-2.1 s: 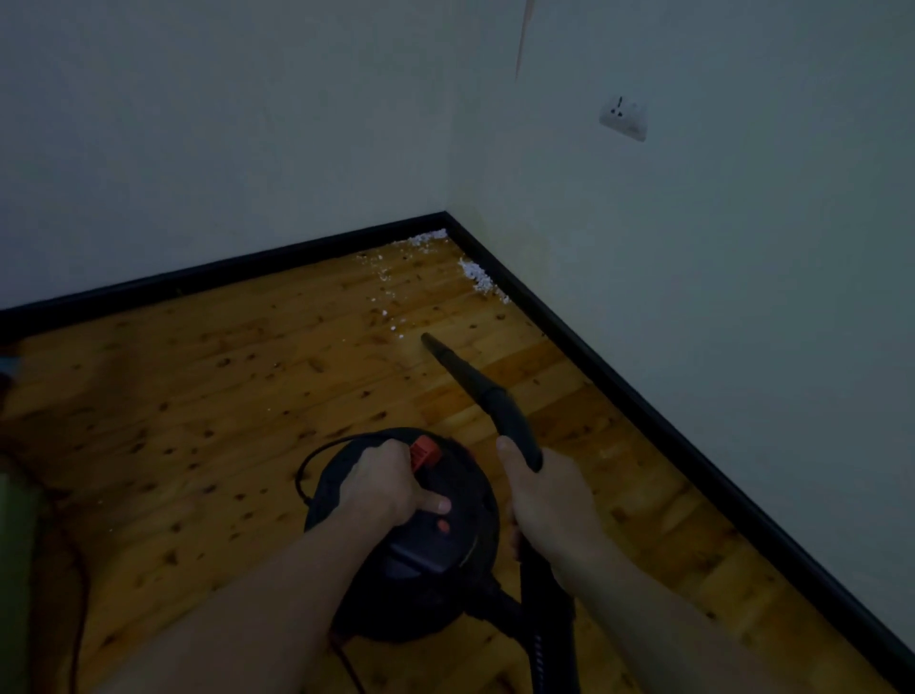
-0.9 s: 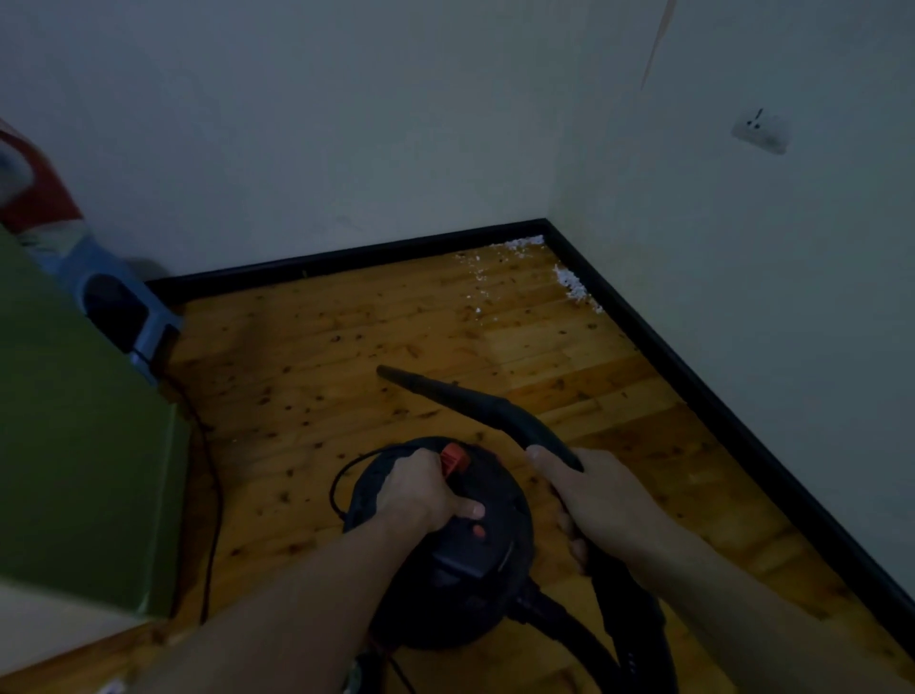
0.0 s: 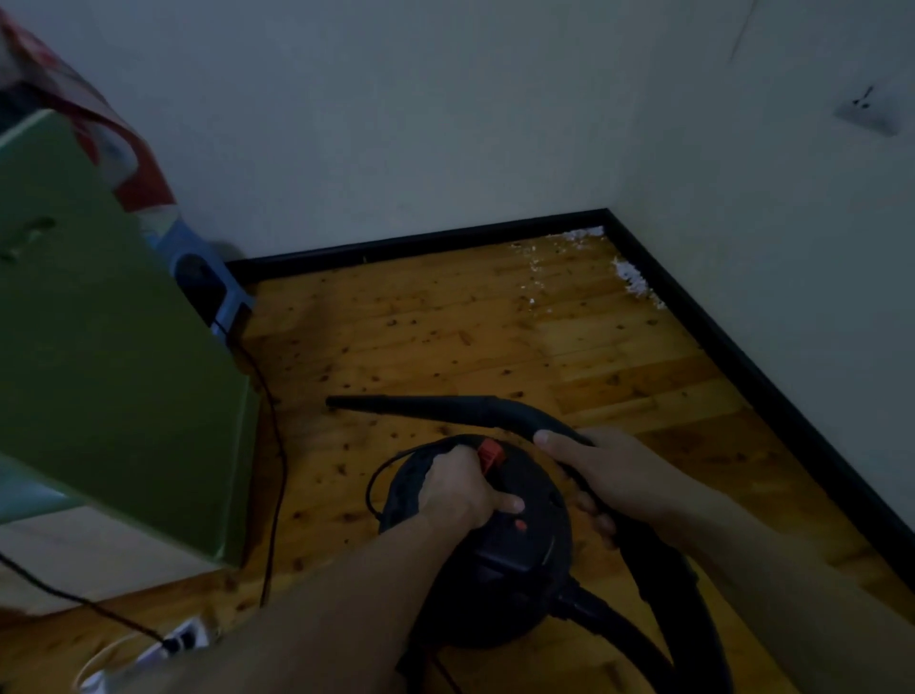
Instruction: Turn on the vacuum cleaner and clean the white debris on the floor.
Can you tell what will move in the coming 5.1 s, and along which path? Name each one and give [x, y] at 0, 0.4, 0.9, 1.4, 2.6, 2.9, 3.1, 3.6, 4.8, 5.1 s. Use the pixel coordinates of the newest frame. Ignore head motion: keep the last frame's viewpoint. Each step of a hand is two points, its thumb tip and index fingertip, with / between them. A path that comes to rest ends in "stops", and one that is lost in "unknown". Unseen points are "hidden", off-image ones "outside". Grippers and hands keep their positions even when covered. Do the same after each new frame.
black canister vacuum cleaner: [479, 541] [496, 517] [529, 475] [548, 434] [546, 398] [544, 388] [547, 381] [553, 372] [555, 344] [556, 345]
black vacuum hose with crevice nozzle: [526, 421] [602, 391] [664, 365] [707, 342] [669, 312] [668, 308] [654, 300] [629, 271] [618, 249] [630, 247]
left hand: [522, 503]/[477, 472] [539, 485]/[497, 463] [570, 421]/[536, 429] [581, 371]/[552, 387] [576, 344]/[550, 349] [581, 337]/[551, 341] [582, 328]/[553, 333] [579, 310]/[556, 321] [571, 287]/[553, 292] [571, 288]/[551, 292]
right hand: [538, 433]/[566, 476] [605, 403]/[620, 444] [662, 370]/[677, 413] [706, 351]/[705, 393] [669, 320]/[670, 354] [666, 318]/[661, 355] [651, 309]/[647, 340] [622, 277]/[626, 310] [613, 254]/[612, 282] [624, 251]/[621, 280]

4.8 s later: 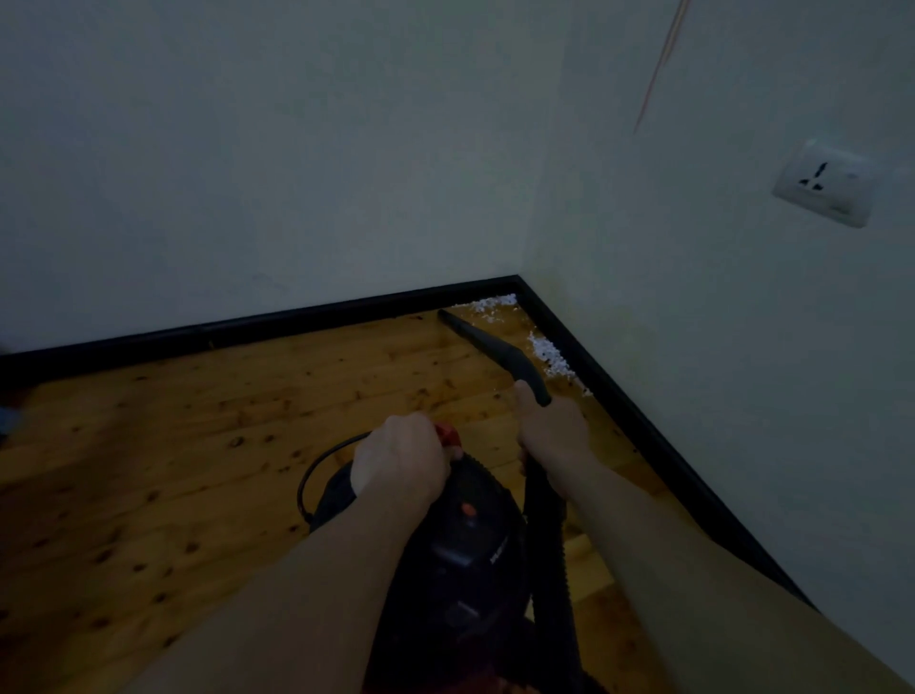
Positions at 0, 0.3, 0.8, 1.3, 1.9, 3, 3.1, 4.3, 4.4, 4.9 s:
black canister vacuum cleaner: [433, 558] [436, 555] [436, 543] [436, 531] [439, 526] [417, 598] [415, 605] [412, 659] [408, 660] [420, 672]
black vacuum hose with crevice nozzle: [526, 373] [542, 369] [555, 357] [572, 348] [576, 342] [538, 392] [538, 399] [608, 508] [622, 516] [729, 562]
left hand: [459, 443]/[427, 461] [459, 441]/[427, 456] [459, 434]/[425, 440] [456, 425]/[424, 433] [457, 424]/[427, 429] [465, 486]/[432, 510] [465, 494]/[433, 522] [468, 536]/[428, 560] [465, 537]/[425, 559] [479, 552]/[436, 572]
right hand: [519, 380]/[520, 423] [534, 376]/[534, 418] [548, 363]/[546, 400] [568, 354]/[563, 394] [572, 345]/[569, 380] [532, 402]/[534, 451] [531, 410]/[533, 462] [600, 521]/[604, 590] [616, 531]/[623, 607] [723, 574]/[720, 664]

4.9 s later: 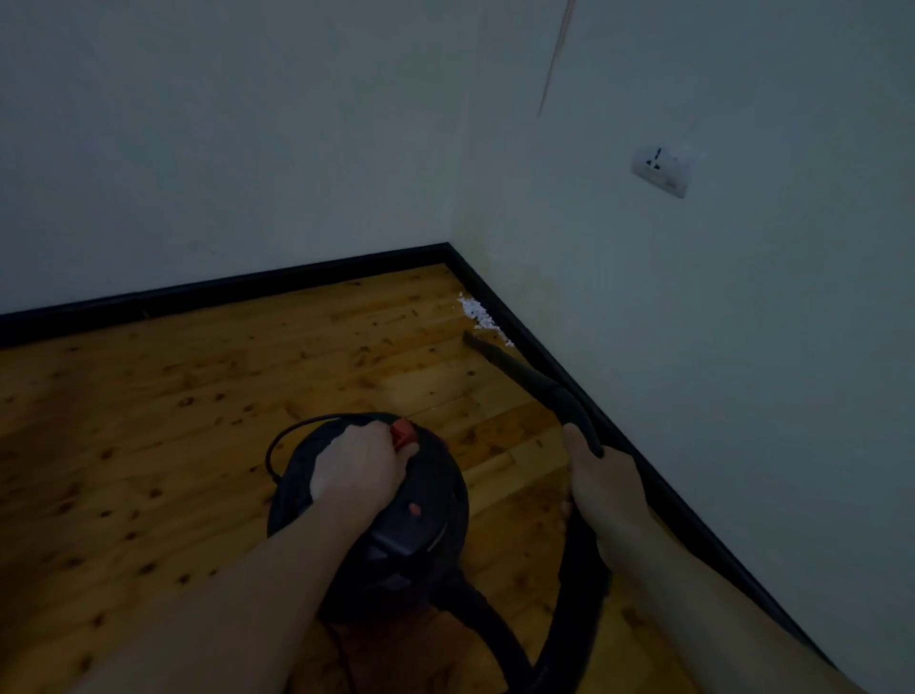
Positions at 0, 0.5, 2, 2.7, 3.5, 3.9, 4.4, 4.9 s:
black canister vacuum cleaner: [375, 518] [398, 519] [394, 507] [394, 500] [398, 472] [411, 457] [400, 454] [397, 473]
black vacuum hose with crevice nozzle: [572, 412] [612, 431] [562, 372] [539, 357] [507, 316] [501, 288] [467, 290] [478, 324]
left hand: [414, 437]/[383, 453] [452, 445]/[417, 457] [444, 427]/[408, 443] [447, 423]/[412, 441] [448, 405]/[415, 426] [439, 382]/[417, 399] [424, 388]/[411, 401] [435, 409]/[414, 429]
right hand: [569, 420]/[565, 472] [607, 440]/[599, 499] [561, 382]/[560, 420] [528, 359]/[532, 381] [498, 315]/[498, 352] [497, 295]/[497, 328] [461, 298]/[476, 317] [472, 330]/[477, 365]

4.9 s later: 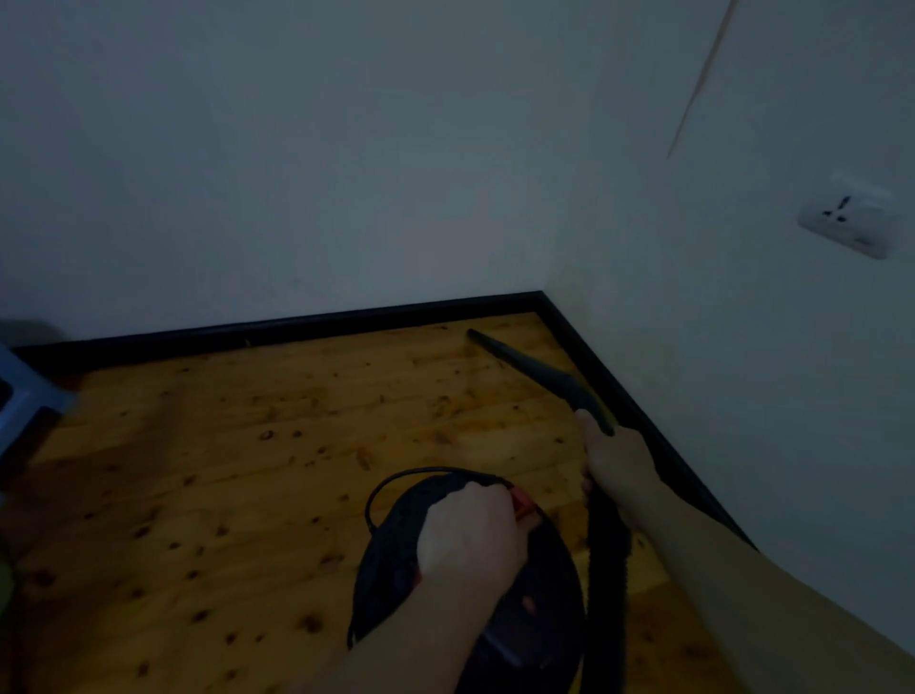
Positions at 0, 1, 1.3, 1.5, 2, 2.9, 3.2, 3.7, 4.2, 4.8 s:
black canister vacuum cleaner: [472, 590] [480, 681] outside outside outside outside outside outside outside hidden
black vacuum hose with crevice nozzle: [588, 403] [772, 561] [863, 662] outside outside hidden hidden hidden hidden hidden
left hand: [526, 510]/[498, 532] [555, 575]/[504, 586] [568, 642]/[509, 641] outside outside outside outside outside outside unknown
right hand: [579, 409]/[583, 456] [768, 572]/[759, 634] [858, 684]/outside outside outside unknown

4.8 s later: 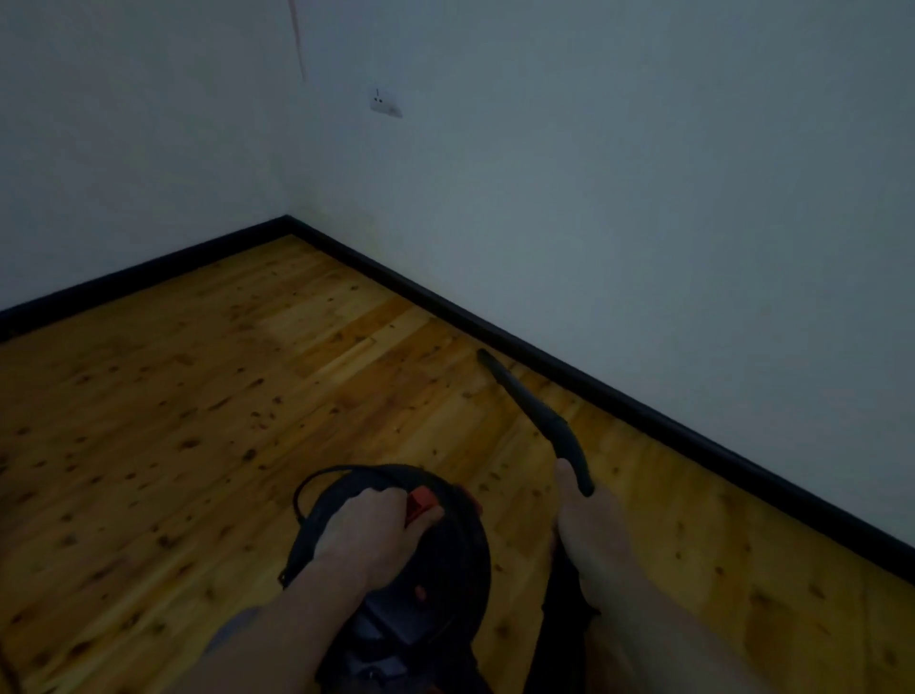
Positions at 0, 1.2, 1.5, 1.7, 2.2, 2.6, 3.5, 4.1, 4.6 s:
black canister vacuum cleaner: [392, 575] outside outside outside outside outside outside outside outside
black vacuum hose with crevice nozzle: [566, 444] outside outside outside outside outside outside outside outside
left hand: [442, 503]/[404, 524] outside outside outside outside outside outside outside outside
right hand: [559, 457]/[557, 512] outside outside outside outside outside outside outside outside

